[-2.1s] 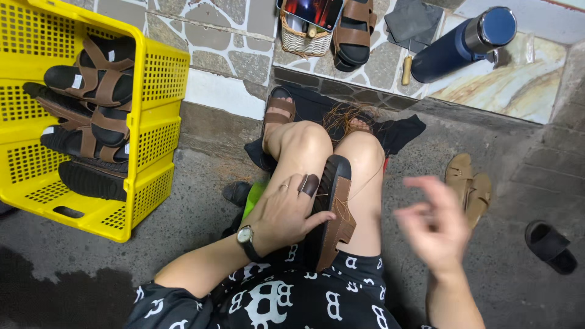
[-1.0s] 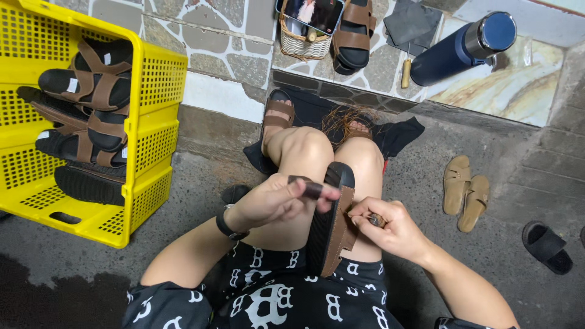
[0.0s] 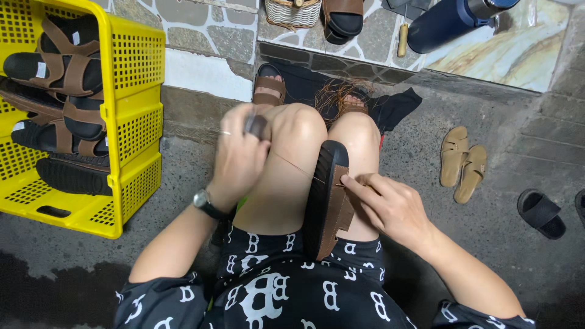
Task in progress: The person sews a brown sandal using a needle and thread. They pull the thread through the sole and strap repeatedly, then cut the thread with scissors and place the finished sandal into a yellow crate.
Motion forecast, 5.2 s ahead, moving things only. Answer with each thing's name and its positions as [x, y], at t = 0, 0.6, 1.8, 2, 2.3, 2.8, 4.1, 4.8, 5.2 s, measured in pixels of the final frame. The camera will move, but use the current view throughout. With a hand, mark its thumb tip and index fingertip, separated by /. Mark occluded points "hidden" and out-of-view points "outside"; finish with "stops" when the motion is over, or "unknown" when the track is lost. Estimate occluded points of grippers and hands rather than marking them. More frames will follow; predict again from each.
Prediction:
wooden-handled stitching needle (awl): [366, 193] [362, 190] hidden hidden hidden [399, 196] [377, 195] [369, 186] [365, 181]
brown sewing thread: [292, 164] [275, 154] [322, 182] [327, 188] [330, 181] [361, 184] [346, 189] [299, 165] [318, 175]
left hand: [267, 136]/[262, 120] [330, 195]/[330, 160] [335, 195]/[331, 161] [331, 209]/[330, 193] [329, 187]/[327, 170] [343, 190]/[334, 188] [321, 175]/[321, 185] [266, 133]/[252, 132] [333, 191]/[330, 159]
right hand: [363, 196]/[346, 183] [363, 197]/[346, 182] [352, 193]/[349, 182] [351, 192]/[352, 182] [346, 193]/[345, 181] [403, 195]/[368, 185] [355, 195]/[353, 193] [367, 192]/[350, 178] [365, 192]/[347, 178]

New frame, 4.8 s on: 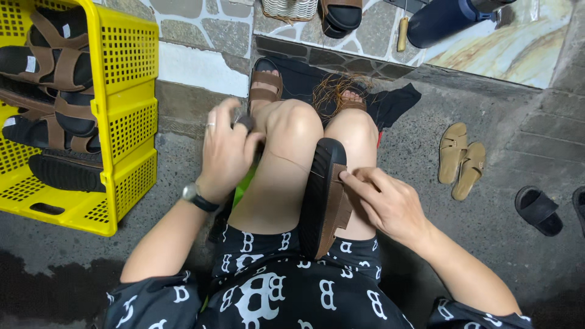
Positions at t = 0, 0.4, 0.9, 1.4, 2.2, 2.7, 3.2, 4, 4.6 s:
wooden-handled stitching needle (awl): [365, 186] [361, 181] hidden hidden [336, 178] [361, 181] [353, 185] [361, 192] [349, 196]
brown sewing thread: [294, 164] [313, 175] [314, 175] [317, 175] [323, 175] [341, 179] [341, 184] [338, 188] [336, 189]
left hand: [260, 131]/[245, 130] [328, 191]/[325, 158] [326, 194]/[325, 160] [348, 184]/[350, 152] [323, 183]/[319, 163] [345, 182]/[338, 171] [335, 199]/[324, 195] [332, 204]/[322, 198] [333, 206]/[322, 197]
right hand: [363, 192]/[345, 177] [360, 191]/[342, 177] [343, 184]/[336, 174] [312, 170]/[305, 161] [344, 188]/[343, 171] [383, 198]/[360, 178] [357, 194]/[355, 192] [361, 195]/[357, 192] [351, 201]/[347, 198]

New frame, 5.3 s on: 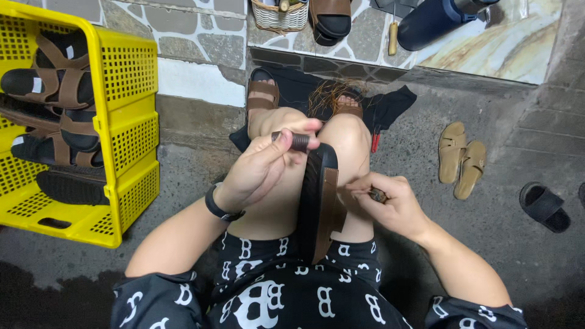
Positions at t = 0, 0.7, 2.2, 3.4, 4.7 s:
brown sandal with black sole: [321, 203] [322, 201] [312, 193] [313, 186] [330, 188]
wooden-handled stitching needle (awl): [376, 195] [366, 186] [341, 174] hidden [354, 176]
brown sewing thread: [352, 178] [331, 179] [319, 171] [314, 170] [336, 178]
left hand: [287, 127]/[315, 126] [314, 182]/[282, 169] [305, 182]/[320, 172] [320, 180]/[317, 156] [328, 191]/[318, 189]
right hand: [354, 193]/[347, 189] [349, 186]/[338, 179] [336, 183]/[337, 172] [331, 180]/[327, 168] [357, 187]/[351, 181]

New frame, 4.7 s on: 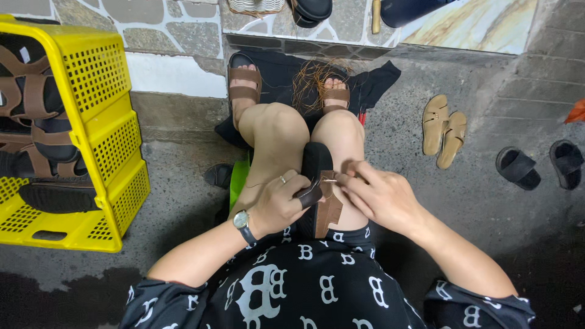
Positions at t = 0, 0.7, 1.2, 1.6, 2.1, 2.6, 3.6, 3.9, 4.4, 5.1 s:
wooden-handled stitching needle (awl): [343, 178] [356, 196] [360, 185] [350, 179] [354, 170] [349, 171] [328, 170] [348, 168] [339, 194] [337, 174]
brown sewing thread: [326, 182] [328, 189] [326, 179] [307, 169] [305, 169] [306, 168] [313, 169] [316, 175] [328, 178] [326, 177]
left hand: [319, 195]/[309, 193] [307, 158]/[310, 181] [313, 175]/[298, 177] [313, 177]/[288, 162] [309, 180]/[303, 157] [319, 183]/[315, 157] [310, 173]/[309, 160] [313, 184]/[308, 162] [326, 178]/[316, 184] [324, 188]/[312, 191]
right hand: [346, 190]/[341, 182] [336, 192]/[333, 194] [337, 187]/[334, 184] [331, 179]/[327, 176] [346, 177]/[330, 168] [349, 179]/[332, 165] [332, 177]/[331, 164] [338, 178]/[329, 168] [350, 198]/[337, 194] [345, 182]/[337, 173]

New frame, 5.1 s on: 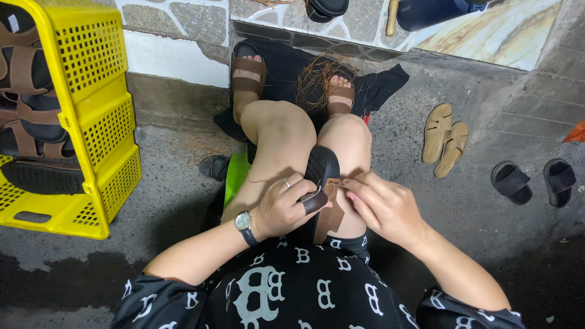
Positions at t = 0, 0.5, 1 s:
brown sewing thread: [331, 187] [349, 182] [326, 178]
left hand: [329, 199]/[315, 200] [326, 205]/[316, 186] [311, 161]/[309, 185]
right hand: [351, 194]/[342, 183] [379, 194]/[374, 170] [330, 170]/[332, 175]

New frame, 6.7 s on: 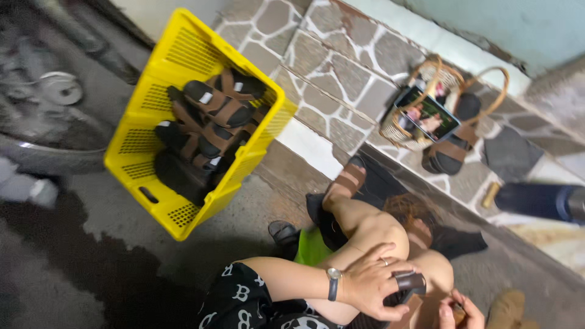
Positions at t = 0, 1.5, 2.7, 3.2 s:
brown sewing thread: hidden [453, 290] [414, 290] [404, 305]
left hand: [404, 309]/[423, 281] [412, 313]/[426, 278] [401, 295]/[413, 294] [401, 313]/[398, 307]
right hand: [445, 307]/[461, 299] [447, 328]/[433, 306] [428, 315]/[427, 306] [430, 316]/[431, 306]

